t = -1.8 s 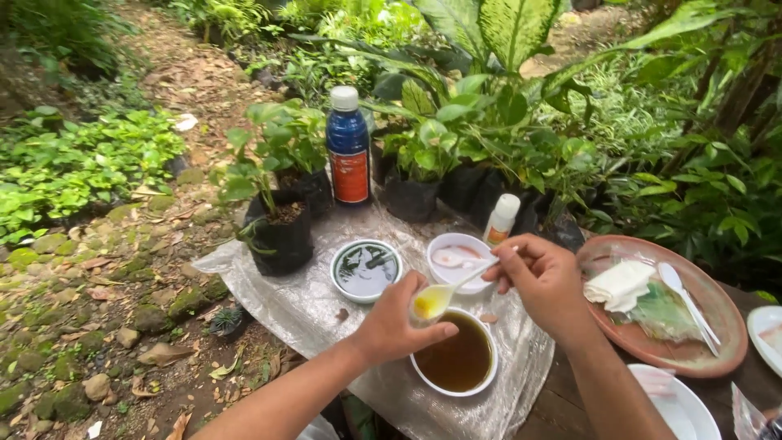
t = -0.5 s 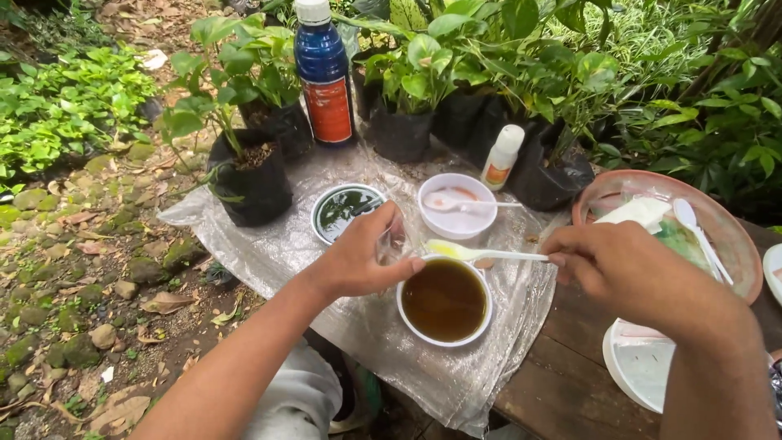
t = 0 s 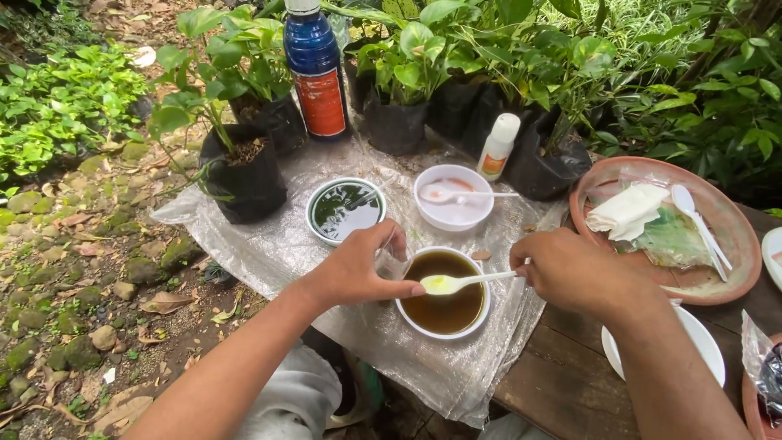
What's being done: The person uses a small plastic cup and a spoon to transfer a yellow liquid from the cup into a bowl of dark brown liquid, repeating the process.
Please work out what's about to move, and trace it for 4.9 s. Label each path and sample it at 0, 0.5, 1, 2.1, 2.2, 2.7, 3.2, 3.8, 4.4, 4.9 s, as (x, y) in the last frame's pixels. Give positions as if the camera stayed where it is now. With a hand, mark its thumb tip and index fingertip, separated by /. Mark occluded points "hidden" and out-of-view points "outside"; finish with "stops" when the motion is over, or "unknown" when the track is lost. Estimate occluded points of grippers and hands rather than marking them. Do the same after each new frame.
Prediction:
white plastic spoon: (470, 280) (470, 272) (479, 263) (456, 266) (454, 265) (439, 263) (471, 248) (483, 267) (483, 258) (484, 254)
small clear plastic cup: (390, 263) (393, 260) (397, 262) (410, 273) (410, 272) (408, 267) (406, 266) stops
left hand: (422, 291)/(402, 258) (422, 291)/(402, 251) (427, 291)/(408, 259) (440, 301)/(415, 265) (441, 300)/(413, 266) (433, 291)/(413, 265) (430, 291)/(414, 260) (432, 284)/(411, 255) stops
right hand: (541, 267)/(524, 282) (524, 266)/(520, 269) (546, 261)/(537, 275) (521, 260)/(532, 279) (515, 260)/(526, 281) (473, 269)/(487, 283) (535, 253)/(528, 249) (546, 266)/(548, 281) (555, 262)/(555, 276) (551, 255)/(554, 271)

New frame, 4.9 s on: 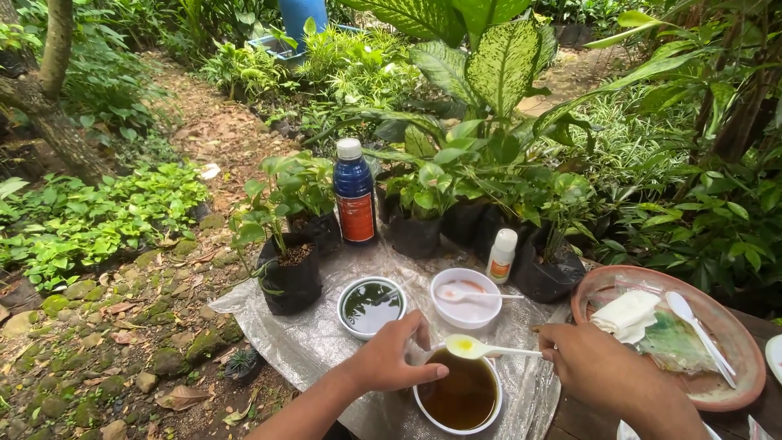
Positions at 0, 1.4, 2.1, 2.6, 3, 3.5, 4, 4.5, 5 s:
white plastic spoon: (494, 350) (490, 369) (491, 361) (497, 342) (467, 348) (443, 357) (487, 337) (484, 370) (483, 362)
left hand: (447, 371)/(424, 346) (444, 373)/(422, 346) (446, 378)/(426, 348) (448, 378)/(428, 351) (454, 384)/(429, 355) (446, 373)/(430, 352) (433, 356)/(422, 342) (438, 361)/(422, 347) (440, 366)/(424, 346)
right hand: (553, 351)/(559, 367) (539, 372)/(542, 374) (537, 359)/(538, 360) (554, 342)/(553, 360) (520, 347)/(530, 363) (460, 367)/(465, 368) (547, 330)/(543, 338) (533, 362)/(543, 380) (533, 359)/(538, 376)

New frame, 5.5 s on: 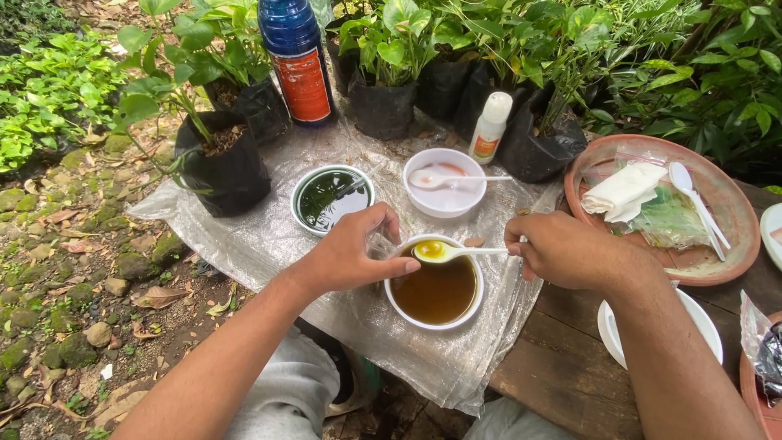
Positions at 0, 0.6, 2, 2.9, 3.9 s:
white plastic spoon: (463, 252) (466, 256) (442, 222) (479, 246) (462, 250)
left hand: (416, 265)/(392, 241) (417, 269)/(394, 241) (423, 271)/(414, 229) (414, 260)/(396, 242) (417, 261)/(395, 242)
right hand: (514, 248)/(514, 258) (514, 249)/(514, 258) (512, 229)/(509, 245) (546, 237)/(546, 263) (511, 246)/(512, 256)

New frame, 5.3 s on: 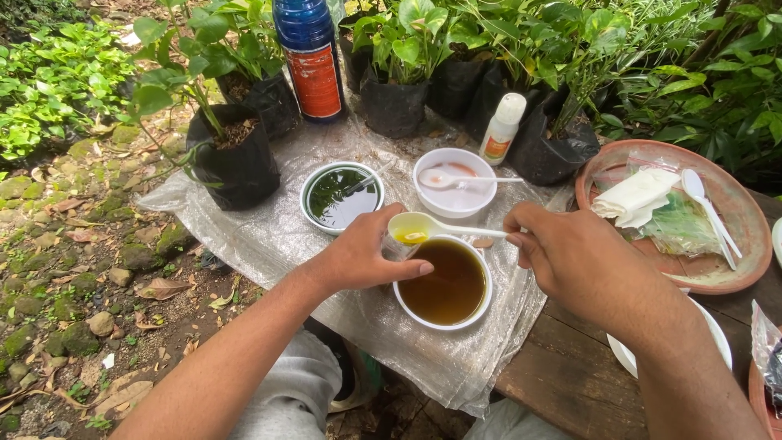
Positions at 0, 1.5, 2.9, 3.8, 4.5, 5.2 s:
white plastic spoon: (450, 230) (468, 260) (472, 229) (440, 223) (436, 227) (474, 254)
left hand: (433, 269)/(419, 238) (426, 260)/(408, 240) (427, 265)/(407, 240) (433, 263)/(415, 247) (429, 255)/(412, 238) (423, 253)/(406, 234)
right hand: (516, 238)/(518, 243) (529, 252)/(532, 270) (538, 231)/(554, 256) (499, 235)/(495, 239) (493, 240)/(491, 234) (536, 257)/(541, 271)

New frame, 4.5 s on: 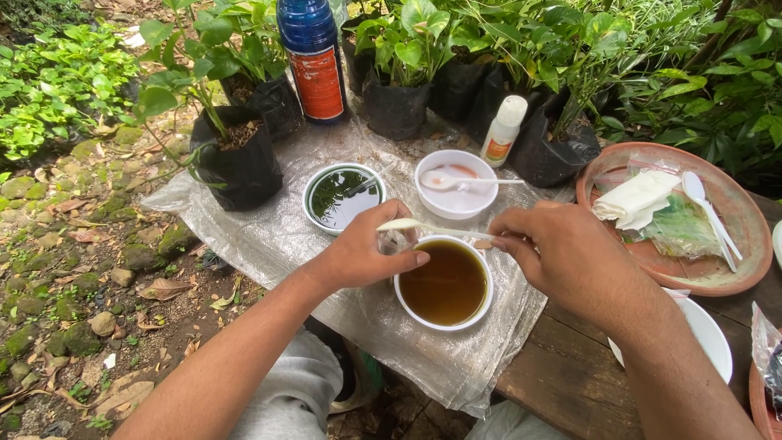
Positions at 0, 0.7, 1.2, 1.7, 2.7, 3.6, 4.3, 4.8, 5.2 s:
white plastic spoon: (437, 229) (475, 256) (468, 258) (468, 256) (471, 253) (449, 222) (452, 223) (474, 260) (468, 263)
right hand: (494, 242)/(491, 236) (536, 259)/(541, 273) (517, 259)/(519, 260) (518, 256)/(520, 256) (527, 253)/(526, 255) (508, 235)/(502, 240) (516, 234)/(510, 241) (538, 256)/(546, 276) (530, 259)/(522, 273)

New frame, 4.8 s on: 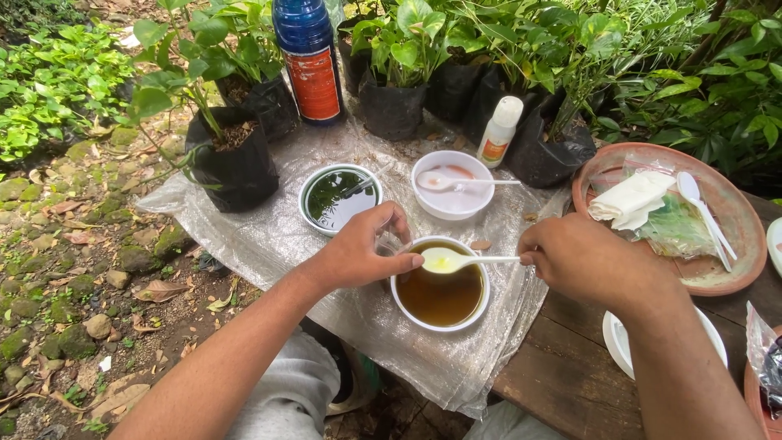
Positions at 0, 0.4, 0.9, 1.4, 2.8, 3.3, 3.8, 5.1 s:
white plastic spoon: (472, 260) (466, 264) (460, 264) (466, 278) (463, 259) (479, 243) (469, 222) (431, 224)
left hand: (422, 259)/(403, 238) (422, 259)/(404, 239) (422, 254)/(403, 232) (423, 248)/(398, 228) (415, 259)/(394, 240) (425, 269)/(406, 246) (432, 272)/(411, 245) (426, 263)/(410, 242)
right hand: (535, 256)/(543, 276) (527, 259)/(519, 273) (508, 260)/(506, 261) (509, 283)/(512, 281) (511, 252)/(507, 250) (532, 238)/(535, 251) (523, 226)/(519, 225) (486, 235)/(484, 226)

